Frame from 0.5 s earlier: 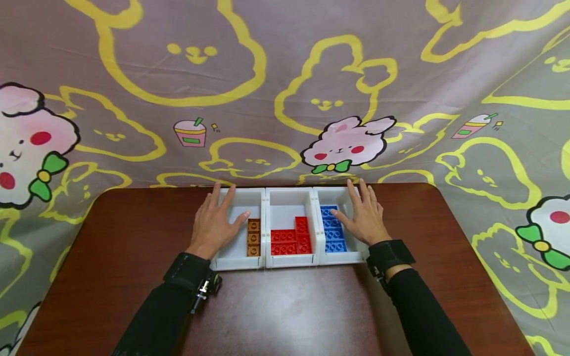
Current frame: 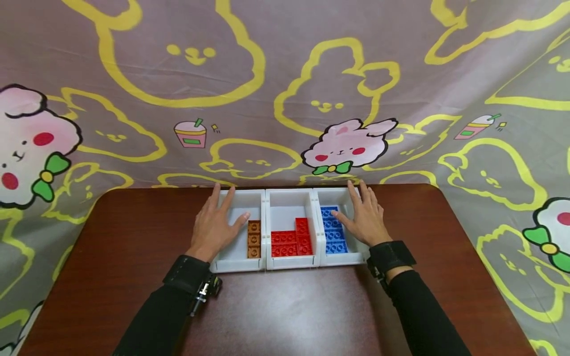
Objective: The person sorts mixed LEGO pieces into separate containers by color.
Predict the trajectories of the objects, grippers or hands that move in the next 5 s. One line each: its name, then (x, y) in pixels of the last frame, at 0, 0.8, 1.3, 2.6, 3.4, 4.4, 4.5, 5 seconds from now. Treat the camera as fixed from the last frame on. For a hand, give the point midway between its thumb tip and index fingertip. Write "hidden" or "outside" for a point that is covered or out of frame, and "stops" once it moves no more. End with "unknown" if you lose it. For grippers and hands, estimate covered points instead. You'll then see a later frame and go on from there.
orange square brick: (254, 226) (255, 226) (253, 221) (255, 210) stops
orange square brick: (254, 239) (254, 239) (254, 239) (254, 239) (254, 238) (255, 229) (254, 227) (255, 223)

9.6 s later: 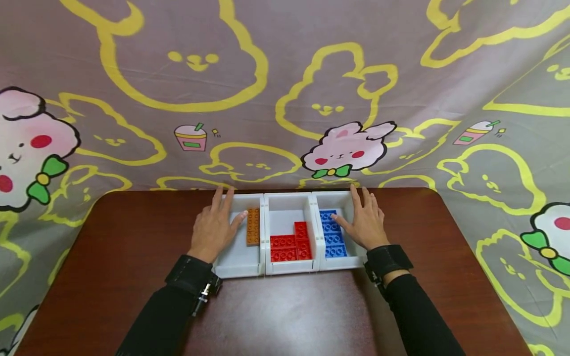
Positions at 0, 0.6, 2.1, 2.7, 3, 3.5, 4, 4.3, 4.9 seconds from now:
long red brick: (282, 241) (282, 241) (287, 215) (290, 210) stops
red curved brick: (301, 230) (301, 230) hidden hidden hidden (282, 235) (282, 230) stops
right hand: (339, 201) (303, 208) (278, 213) (287, 220) (285, 231) (277, 237) (278, 248) (272, 251) (274, 253)

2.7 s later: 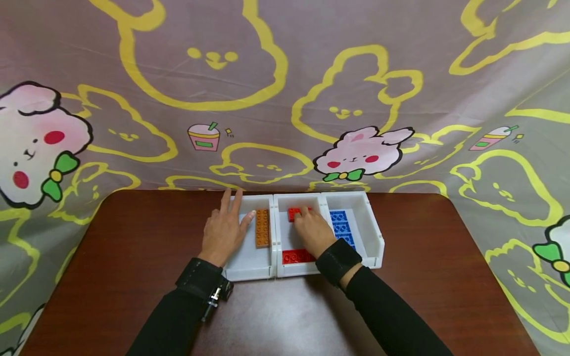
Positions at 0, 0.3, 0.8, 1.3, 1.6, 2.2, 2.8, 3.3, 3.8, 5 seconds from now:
long red brick: (296, 256) (296, 256) (296, 256) (296, 256) (294, 255) (294, 255) hidden hidden hidden (302, 225)
red curved brick: hidden hidden (291, 239) (292, 234) (291, 231) (291, 231) (290, 230) (287, 229) stops
right hand: (296, 224) (295, 234) (286, 241) (287, 253) (281, 256) (283, 257) (293, 219) (288, 229) (290, 237) (298, 241)

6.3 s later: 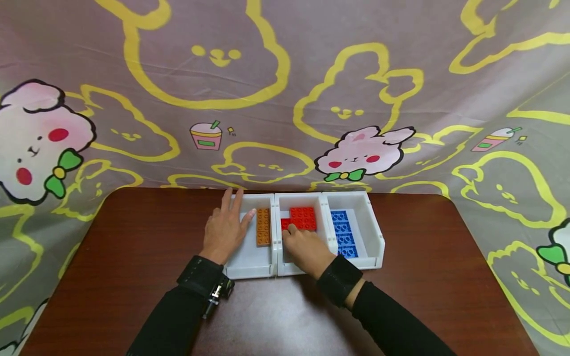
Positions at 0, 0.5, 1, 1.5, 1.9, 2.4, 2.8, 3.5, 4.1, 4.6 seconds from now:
right hand: (284, 244) (278, 253) (289, 251) (287, 258) (288, 252) (280, 230) (278, 221) (279, 222) (279, 235) (285, 253)

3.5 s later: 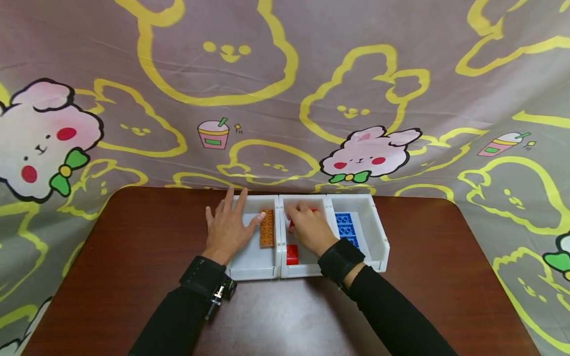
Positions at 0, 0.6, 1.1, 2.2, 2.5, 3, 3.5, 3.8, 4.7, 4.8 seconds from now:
red curved brick: (292, 254) (292, 254) (292, 254) (292, 238) stops
right hand: (283, 223) (283, 237) (289, 255) (343, 208) (344, 209) (344, 209) (344, 206) (338, 207) (332, 212) (334, 213)

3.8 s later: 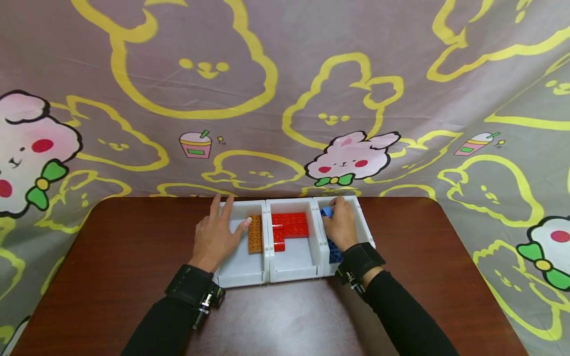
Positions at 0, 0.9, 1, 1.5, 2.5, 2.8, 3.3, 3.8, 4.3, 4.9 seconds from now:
right hand: (324, 210) (319, 215) (320, 216) (328, 224) (330, 218) (331, 220) (324, 221) (323, 227) (327, 228) (332, 219)

